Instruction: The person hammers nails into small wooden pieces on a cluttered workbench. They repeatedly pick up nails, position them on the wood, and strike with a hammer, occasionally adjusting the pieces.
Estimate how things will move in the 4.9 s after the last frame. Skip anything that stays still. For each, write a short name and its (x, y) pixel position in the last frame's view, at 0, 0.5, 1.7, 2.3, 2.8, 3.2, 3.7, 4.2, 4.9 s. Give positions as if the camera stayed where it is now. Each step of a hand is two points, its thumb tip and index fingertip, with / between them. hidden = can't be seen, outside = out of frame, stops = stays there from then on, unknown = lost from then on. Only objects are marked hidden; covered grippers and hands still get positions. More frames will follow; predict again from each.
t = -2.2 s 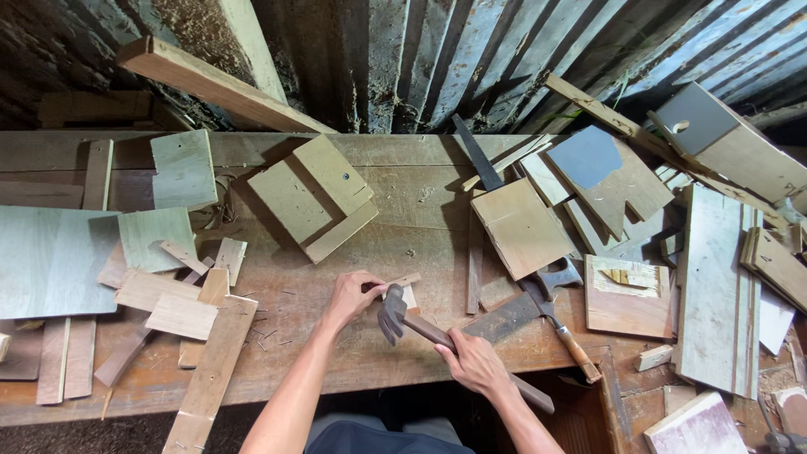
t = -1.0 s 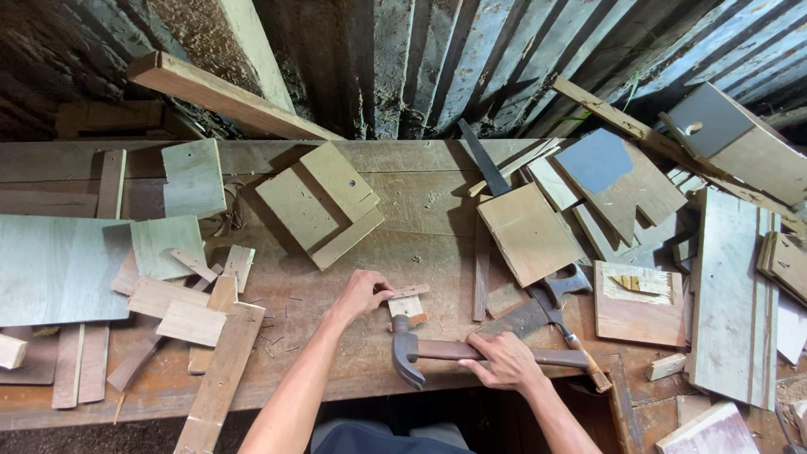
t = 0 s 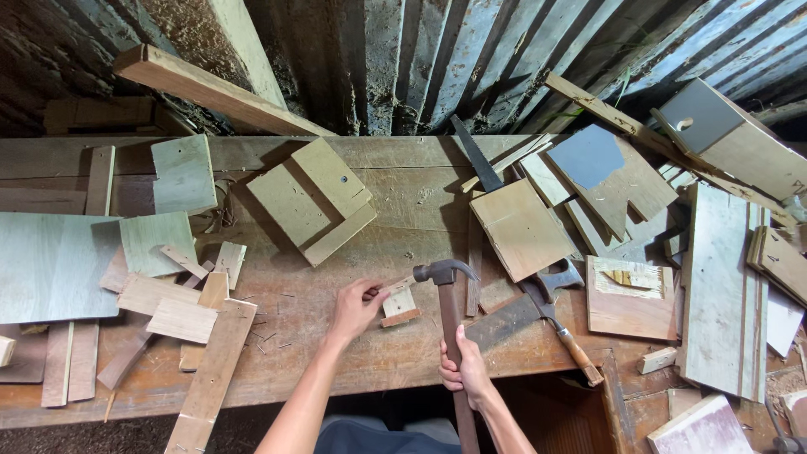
claw hammer with wooden handle: (450, 322) (450, 328) (434, 339) (415, 346) (414, 344) (423, 336) (418, 342) stops
right hand: (463, 326)/(445, 350) (464, 332)/(443, 358) (448, 343)/(421, 360) (417, 359)/(404, 380) (419, 357)/(408, 383) (427, 345)/(416, 368) (430, 346)/(406, 368) (422, 366)/(419, 358) (417, 357)/(420, 363)

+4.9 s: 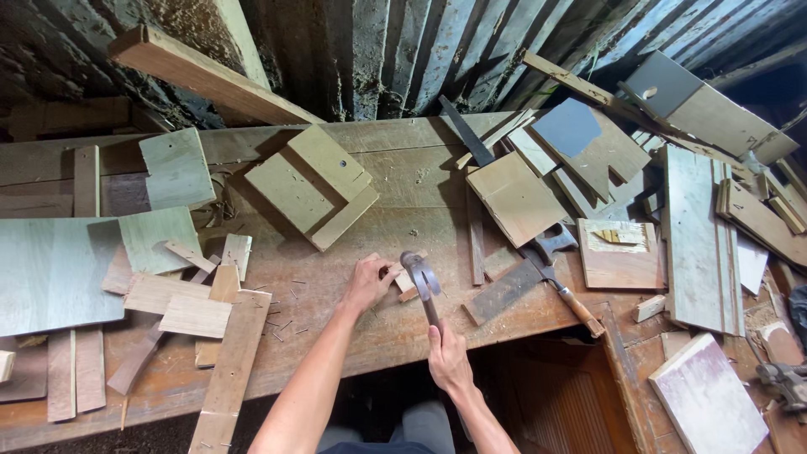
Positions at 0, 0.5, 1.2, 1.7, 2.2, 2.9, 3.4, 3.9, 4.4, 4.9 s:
right hand: (431, 324)/(432, 331) (431, 328)/(435, 324) (430, 334)/(436, 329) (438, 339)/(441, 340) (436, 336)/(442, 334) (434, 330)/(436, 329) (448, 331)/(445, 333) (448, 328)/(441, 347) (451, 326)/(443, 346) (441, 313)/(442, 331)

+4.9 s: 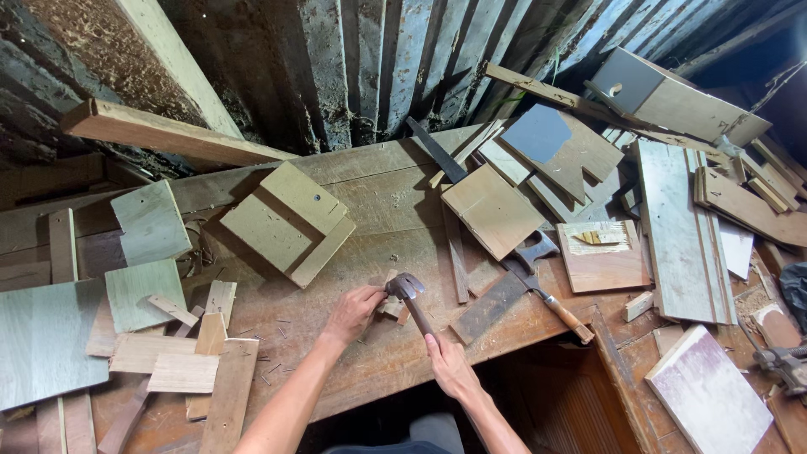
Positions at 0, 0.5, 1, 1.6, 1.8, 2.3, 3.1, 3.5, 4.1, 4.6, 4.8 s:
claw hammer with wooden handle: (422, 324) (427, 327) (424, 313) (418, 320) (422, 329) (449, 328) (446, 326) (443, 342) (434, 354) (428, 345) (416, 340)
small pale wood block with brown edge strip: (395, 308) (395, 307) (399, 301) (396, 310) (423, 313) (424, 309) (359, 300) (350, 298) (386, 306) (364, 296) (364, 296)
short thin wood strip: (387, 285) (389, 282) hidden hidden hidden hidden (401, 309) stops
left hand: (377, 300)/(383, 293) (385, 298)/(386, 290) (393, 308)/(388, 301) (389, 301)/(383, 295) (386, 310)/(385, 302) (421, 329)/(411, 298) (375, 322)/(343, 283) (366, 314)/(329, 287) (398, 333)/(370, 288) (370, 324)/(334, 287) (385, 333)/(369, 309)
right hand: (428, 335)/(432, 353) (434, 338)/(438, 360) (429, 322)/(428, 346) (423, 330)/(429, 348) (427, 335)/(428, 355) (457, 337)/(448, 358) (455, 333)/(445, 357) (450, 353)/(442, 376) (441, 369)/(433, 392) (436, 356)/(427, 381) (423, 350)/(417, 376)

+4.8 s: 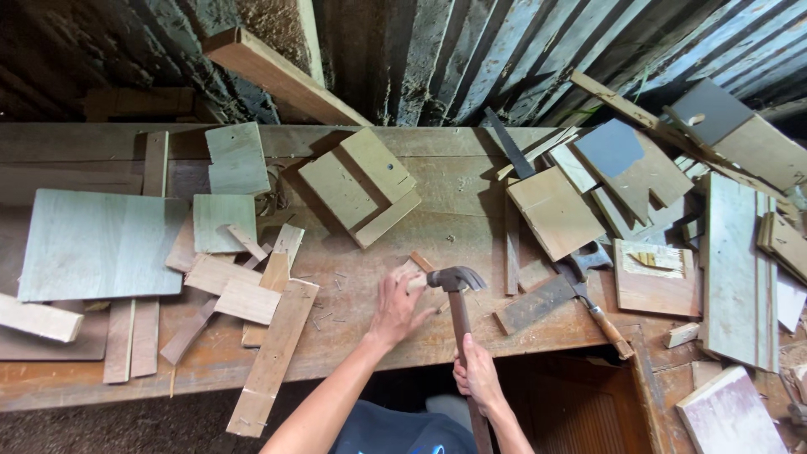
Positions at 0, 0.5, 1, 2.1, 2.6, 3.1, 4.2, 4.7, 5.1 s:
claw hammer with wooden handle: (462, 324) (468, 310) (517, 287) (515, 262) (516, 262) (500, 272) (498, 320) (497, 333) (487, 334)
short thin wood strip: (441, 306) (441, 306) (441, 306) (441, 306) (441, 306) (441, 306) (441, 306) (449, 288) (420, 284)
long narrow wooden stick: (537, 153) (537, 153) (537, 153) (508, 171) (460, 192) (450, 209) (422, 225) stops
hand saw with dark blade: (522, 168) (522, 168) (522, 168) (504, 187) (486, 195) (492, 200) (487, 205) stops
left hand: (433, 312)/(421, 287) (450, 292)/(445, 281) (475, 212)/(463, 197) (447, 219)/(444, 211) (398, 234)/(403, 238) (390, 249)/(395, 266) (429, 266)/(417, 251) (457, 286)/(457, 277) (414, 291)/(413, 280)
right hand: (468, 335)/(457, 359) (476, 323)/(464, 344) (525, 299)/(512, 318) (519, 270)/(510, 293) (521, 271)/(510, 293) (509, 280)/(499, 302) (504, 328)/(487, 346) (504, 344)/(486, 362) (494, 344)/(478, 363)

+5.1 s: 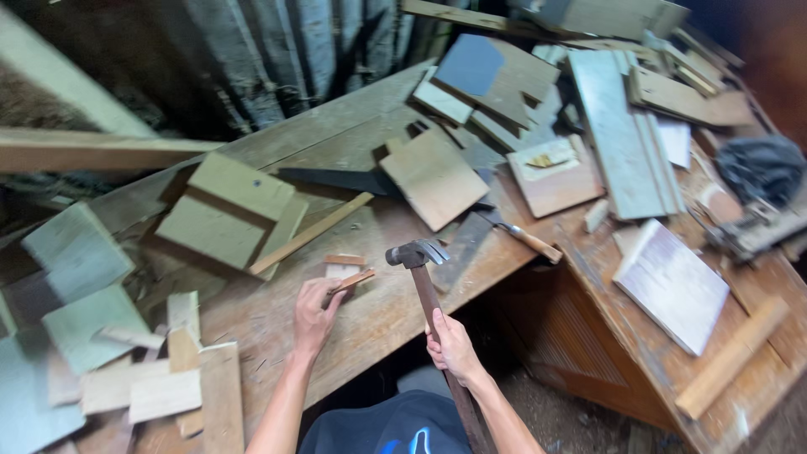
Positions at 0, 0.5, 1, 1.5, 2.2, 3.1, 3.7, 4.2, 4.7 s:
claw hammer with wooden handle: (429, 303) (396, 310) (390, 315) (401, 311) (405, 308) (388, 268) (406, 282) (418, 312) (415, 322)
short thin wood strip: (351, 281) (334, 288) (338, 290) (348, 300) (345, 284) (367, 274) (369, 264) (377, 265) (382, 264)
left hand: (343, 294)/(337, 284) (337, 296)/(330, 284) (340, 297)/(342, 286) (343, 300)/(334, 288) (345, 295)/(343, 284) (362, 284)/(355, 272) (370, 281)/(361, 272) stops
right hand: (438, 310)/(430, 334) (405, 319)/(404, 344) (396, 325)/(400, 348) (408, 319)/(413, 342) (412, 316)/(410, 340) (389, 275)/(392, 293) (410, 291)/(408, 311) (422, 327)/(425, 329) (420, 332)/(431, 328)

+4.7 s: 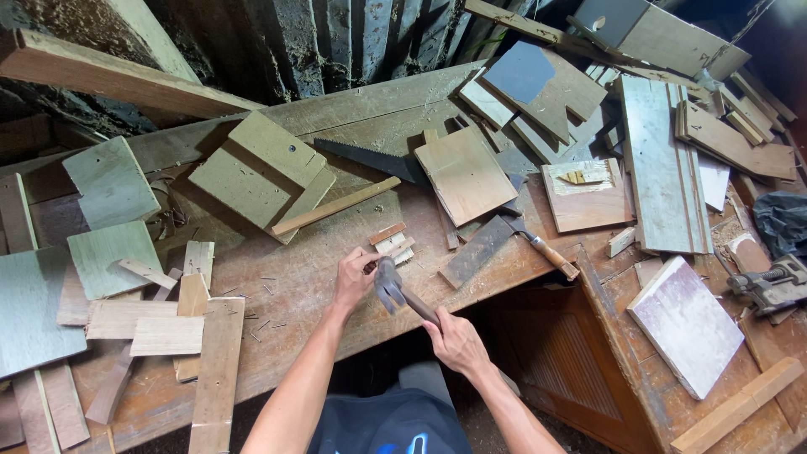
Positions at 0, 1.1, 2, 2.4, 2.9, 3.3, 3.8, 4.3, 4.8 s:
claw hammer with wooden handle: (422, 310) (433, 294) (425, 281) (440, 285) (430, 282) (423, 278) (443, 274) (452, 274) (424, 286)
small pale wood block with brown edge strip: (392, 245) (392, 245) (392, 245) (402, 254) (398, 256) (394, 257) (400, 249) (372, 263) (371, 268)
short thin wood strip: (398, 250) (382, 248) (350, 218) stops
left hand: (383, 267)/(382, 255) (383, 263)/(377, 252) (384, 251)/(358, 228) (391, 254)/(386, 241) (389, 255)/(382, 244) (379, 253)/(377, 247) (384, 242)/(380, 238) (359, 257)/(354, 249) (278, 285)/(275, 277)
right hand: (426, 320)/(437, 319) (437, 307)/(439, 306) (430, 292)/(425, 307) (444, 298)/(438, 317) (435, 292)/(434, 300) (429, 289)/(423, 309) (447, 283)/(439, 303) (458, 282)/(446, 301) (430, 297)/(424, 318)

